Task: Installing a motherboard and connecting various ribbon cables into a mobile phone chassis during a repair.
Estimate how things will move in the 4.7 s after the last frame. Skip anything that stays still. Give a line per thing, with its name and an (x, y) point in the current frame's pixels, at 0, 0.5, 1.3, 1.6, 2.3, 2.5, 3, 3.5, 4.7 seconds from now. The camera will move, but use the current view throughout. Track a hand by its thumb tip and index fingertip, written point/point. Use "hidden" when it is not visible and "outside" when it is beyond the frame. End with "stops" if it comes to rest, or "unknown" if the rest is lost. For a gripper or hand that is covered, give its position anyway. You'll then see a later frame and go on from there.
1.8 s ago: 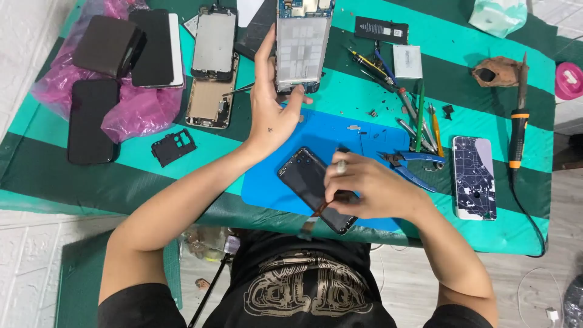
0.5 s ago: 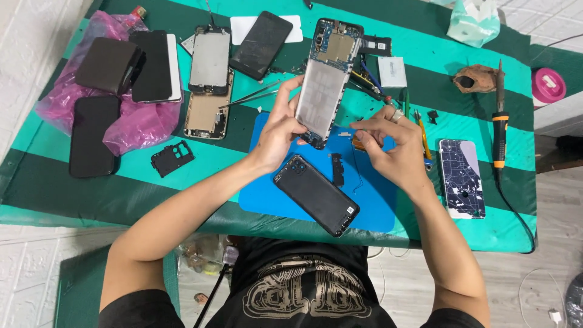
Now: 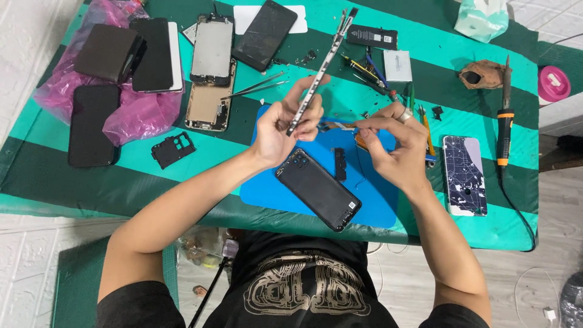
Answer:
phone chassis with silver inner plate: (322, 71) (337, 81) (313, 40) (319, 46) (325, 54) (333, 58) (338, 64) (348, 72) (341, 76)
orange ribbon cable: (357, 133) (357, 130) (361, 119) (372, 116) (364, 122) (367, 126) (365, 131) (353, 141) (355, 135)
left hand: (293, 123)/(327, 78) (303, 125)/(324, 76) (313, 93)/(300, 54) (321, 103)/(307, 63) (321, 105)/(312, 63) (325, 111)/(319, 66) (329, 118)/(326, 73) (335, 127)/(335, 81) (334, 126)/(332, 86)
right hand: (363, 124)/(356, 123) (365, 124)/(356, 122) (367, 123)/(367, 113) (374, 115)/(377, 107) (363, 122)/(362, 117) (364, 120)/(363, 118) (363, 122)/(363, 119) (348, 131)/(351, 123) (352, 130)/(364, 100)

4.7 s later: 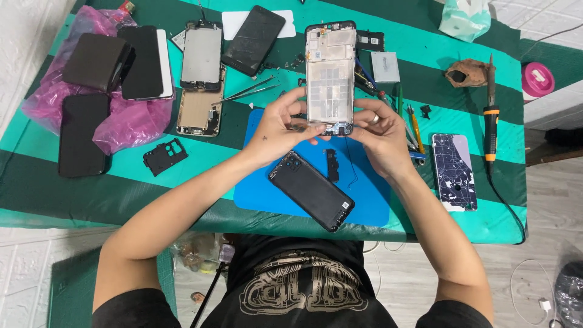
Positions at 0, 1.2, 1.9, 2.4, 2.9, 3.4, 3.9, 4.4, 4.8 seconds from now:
phone chassis with silver inner plate: (330, 78) (307, 56) (302, 53) (301, 54) (304, 56) (307, 58) (308, 60) (313, 62) (322, 66)
orange ribbon cable: (346, 136) (344, 121) (355, 103) (359, 115) (369, 112) (361, 113) (358, 116) (359, 116) (355, 123)
left hand: (325, 128)/(322, 89) (310, 102)/(304, 71) (307, 99)/(298, 68) (306, 99)/(298, 67) (309, 103)/(300, 69) (314, 110)/(304, 72) (317, 110)/(307, 68) (318, 116)/(310, 76) (323, 121)/(316, 81)
right hand: (343, 132)/(354, 101) (360, 122)/(355, 105) (369, 120)/(358, 107) (349, 133)/(356, 102) (363, 112)/(367, 105) (359, 118)/(370, 113) (354, 119)/(367, 115) (352, 119)/(364, 116) (345, 123)/(354, 116)

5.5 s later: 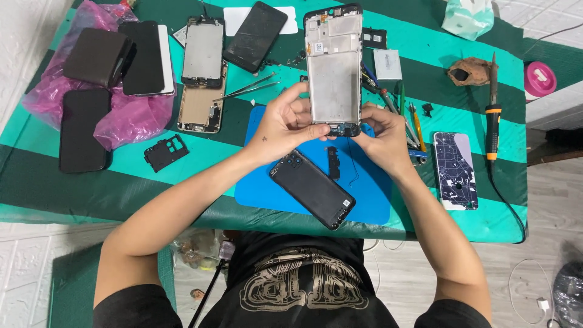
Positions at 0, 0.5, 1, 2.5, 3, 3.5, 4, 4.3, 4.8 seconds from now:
phone chassis with silver inner plate: (333, 70) (336, 72) (337, 73) (339, 78) (337, 76) (339, 80) (328, 68) (315, 58) (332, 79)
orange ribbon cable: (353, 134) (353, 136) (347, 143) (346, 151) (345, 152) (346, 150) (342, 142) (342, 125) (327, 114)
left hand: (329, 130)/(326, 87) (330, 131)/(327, 89) (330, 132)/(328, 90) (331, 136)/(330, 94) (332, 136)/(329, 93) (332, 138)/(331, 96) (328, 126)/(325, 87) (322, 114)/(315, 78) (331, 132)/(325, 95)
right hand: (340, 127)/(347, 123) (340, 125)/(345, 123) (341, 124)/(347, 120) (338, 127)/(348, 133) (340, 130)/(347, 136) (340, 129)/(347, 134) (334, 140)/(343, 123) (339, 133)/(346, 122) (339, 134)/(349, 123)

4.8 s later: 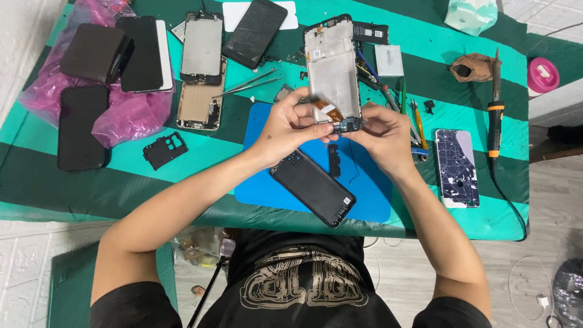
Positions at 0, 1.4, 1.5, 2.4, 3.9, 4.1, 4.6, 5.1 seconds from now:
phone chassis with silver inner plate: (332, 75) (332, 73) (332, 73) (322, 70) (333, 72) (330, 71) (333, 73) (331, 76)
orange ribbon cable: (328, 110) (328, 89) (332, 86) (332, 83) (352, 134) (350, 124) (351, 128) (345, 121)
left hand: (332, 129)/(325, 91) (333, 130)/(327, 94) (334, 129)/(327, 93) (327, 122)/(318, 93) (330, 124)/(323, 100) (330, 124)/(322, 97) (331, 125)/(323, 101) (331, 129)/(322, 107)
right hand: (340, 131)/(350, 120) (348, 127)/(357, 109) (346, 126)/(357, 108) (345, 123)/(357, 103) (350, 123)/(355, 105) (350, 124)/(353, 107) (351, 122)/(354, 108) (347, 122)/(349, 109)

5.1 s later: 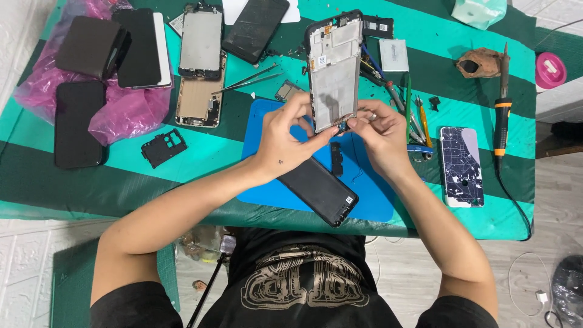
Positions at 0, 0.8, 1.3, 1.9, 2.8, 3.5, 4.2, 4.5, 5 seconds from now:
phone chassis with silver inner plate: (334, 71) (329, 77) (331, 77) (332, 79) (325, 66) (321, 64) (322, 65) (306, 56) (310, 57)
orange ribbon cable: (348, 118) (355, 135) (352, 131) (353, 136) (323, 92) (322, 80) (334, 75) (320, 65) (325, 69)
left hand: (334, 127)/(324, 104) (334, 129)/(319, 108) (334, 128)/(320, 107) (337, 131)/(323, 107) (333, 118)/(317, 76) (330, 115)/(315, 78) (333, 120)/(316, 82) (325, 108)/(301, 72) (327, 112)/(305, 74)
right hand: (350, 119)/(352, 105) (347, 121)/(354, 105) (346, 124)/(354, 106) (353, 125)/(356, 111) (358, 120)/(353, 100) (343, 124)/(353, 102) (340, 126)/(358, 102) (357, 107)/(363, 88) (349, 113)/(352, 97)

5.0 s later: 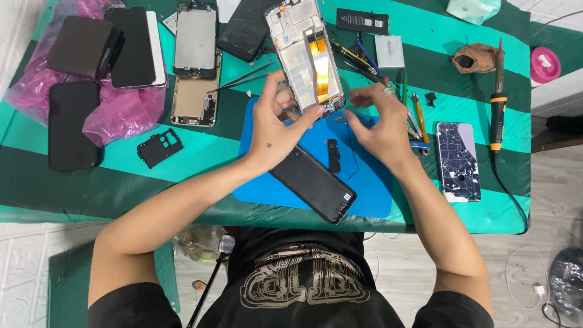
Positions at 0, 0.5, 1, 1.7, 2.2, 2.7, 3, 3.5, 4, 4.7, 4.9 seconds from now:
small silver metal bracket: (340, 119) (340, 119) hidden hidden hidden (349, 110) (354, 105) (342, 116) stops
right hand: (346, 111)/(348, 94) (339, 122)/(338, 117) (340, 119)/(341, 117) (342, 119)/(342, 116) (342, 119)/(342, 115) (351, 111)/(345, 87) (356, 107)/(355, 79) (341, 119)/(339, 103) (348, 123)/(348, 116) (346, 149)/(353, 145) (348, 148)/(355, 145)

